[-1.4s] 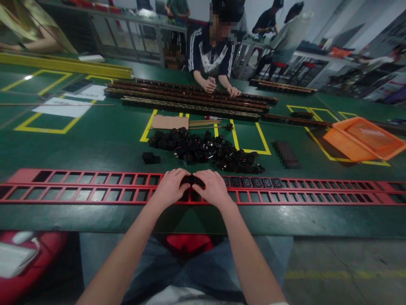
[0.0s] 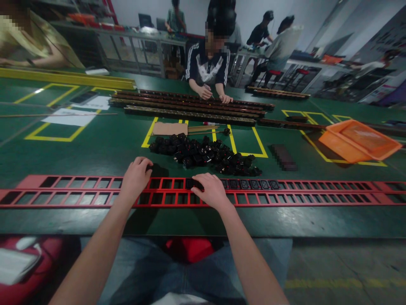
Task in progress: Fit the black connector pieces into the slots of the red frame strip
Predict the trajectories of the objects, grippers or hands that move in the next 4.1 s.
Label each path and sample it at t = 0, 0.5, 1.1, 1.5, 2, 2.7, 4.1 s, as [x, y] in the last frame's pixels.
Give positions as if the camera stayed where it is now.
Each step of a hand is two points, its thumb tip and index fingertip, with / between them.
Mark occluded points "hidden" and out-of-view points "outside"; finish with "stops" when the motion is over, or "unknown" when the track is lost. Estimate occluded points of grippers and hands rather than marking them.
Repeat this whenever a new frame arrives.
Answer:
black connector piece: [148, 166] [163, 168] [167, 174] [175, 179] [176, 181] stops
left hand: [151, 169]/[153, 165] [157, 164]/[161, 161] [173, 180]/[170, 166] [178, 186]/[180, 174] [177, 188]/[183, 178] stops

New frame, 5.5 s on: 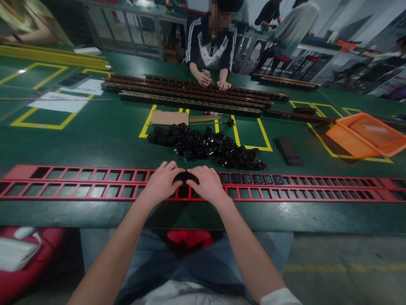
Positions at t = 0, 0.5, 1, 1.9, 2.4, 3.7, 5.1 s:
red slotted frame strip: [196, 177] [196, 177] [196, 178] [214, 179] stops
black connector piece: [181, 176] [181, 176] [180, 176] [198, 178] stops
black connector piece: hidden hidden hidden hidden hidden [183, 158] [167, 170]
left hand: [180, 180]/[185, 173] [180, 180]/[185, 173] [179, 182]/[181, 170] [169, 176]/[169, 171] [170, 176]/[170, 171] [184, 163]/[187, 154] [178, 175]/[172, 163]
right hand: [187, 181]/[186, 172] [187, 181]/[186, 172] [187, 183]/[187, 171] [204, 181]/[204, 172] [194, 182]/[195, 173] stops

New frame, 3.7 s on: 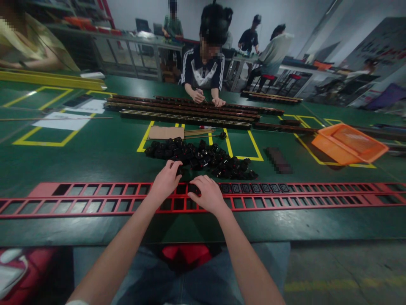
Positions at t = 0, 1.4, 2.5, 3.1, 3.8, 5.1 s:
black connector piece: [178, 169] [163, 181] [176, 187] [177, 187] [180, 187] [182, 188]
left hand: [179, 174]/[182, 165] [173, 185]/[167, 175] [183, 197]/[180, 184] [183, 193]/[182, 183] [185, 193]/[185, 182] [181, 191]/[184, 183]

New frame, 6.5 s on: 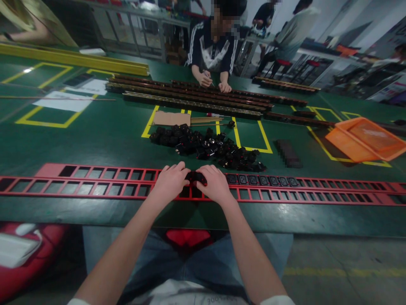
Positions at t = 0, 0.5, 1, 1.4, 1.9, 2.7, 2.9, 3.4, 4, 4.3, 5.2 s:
red slotted frame strip: [216, 179] [216, 179] [225, 180] stops
black connector piece: [200, 176] [199, 177] [208, 178] hidden hidden hidden hidden hidden hidden hidden [210, 177]
black connector piece: [190, 176] [187, 177] [196, 178] stops
black connector piece: hidden hidden hidden hidden hidden hidden hidden [203, 155] [203, 156] [204, 155] [186, 158]
left hand: [187, 180]/[189, 174] [177, 180]/[178, 171] [178, 176]/[177, 171] stops
right hand: [198, 182]/[197, 175] [195, 182]/[196, 174] [205, 182]/[205, 175] [198, 183]/[198, 174] [197, 183]/[198, 175] [196, 183]/[197, 175] [196, 183]/[198, 175] [196, 167]/[198, 161] [200, 161]/[199, 157] [204, 157]/[202, 151] [186, 159]/[186, 152]

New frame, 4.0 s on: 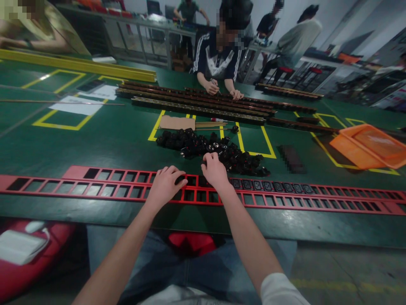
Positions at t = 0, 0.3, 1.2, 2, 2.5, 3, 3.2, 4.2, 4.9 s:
black connector piece: [207, 159] [208, 158] [191, 161] [210, 163] [201, 166] [191, 170] [194, 176] [190, 180] [191, 179]
right hand: [204, 165]/[203, 160] [208, 161]/[207, 154] [191, 162]/[191, 155] [206, 165]/[211, 155] [195, 173]/[200, 161] [187, 175]/[190, 165] [191, 182]/[190, 171] [191, 187]/[190, 176] [191, 185]/[191, 175]

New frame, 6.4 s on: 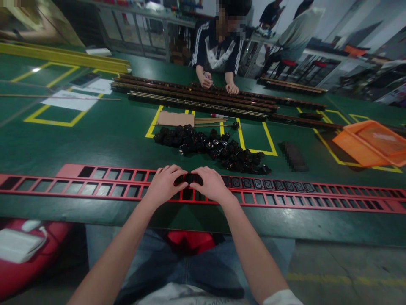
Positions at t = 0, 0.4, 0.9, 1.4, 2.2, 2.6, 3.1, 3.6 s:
left hand: [186, 182]/[187, 173] [186, 182]/[187, 173] [186, 182]/[187, 173] [185, 182]/[187, 173] [186, 181]/[187, 173] [188, 182]/[188, 172] [176, 181]/[176, 170] [167, 184]/[169, 169]
right hand: [191, 183]/[192, 174] [192, 183]/[193, 175] [192, 183]/[192, 176] [192, 183]/[193, 176] [192, 183]/[192, 175] [221, 163]/[221, 157] [226, 167]/[226, 163] [229, 168]/[228, 160]

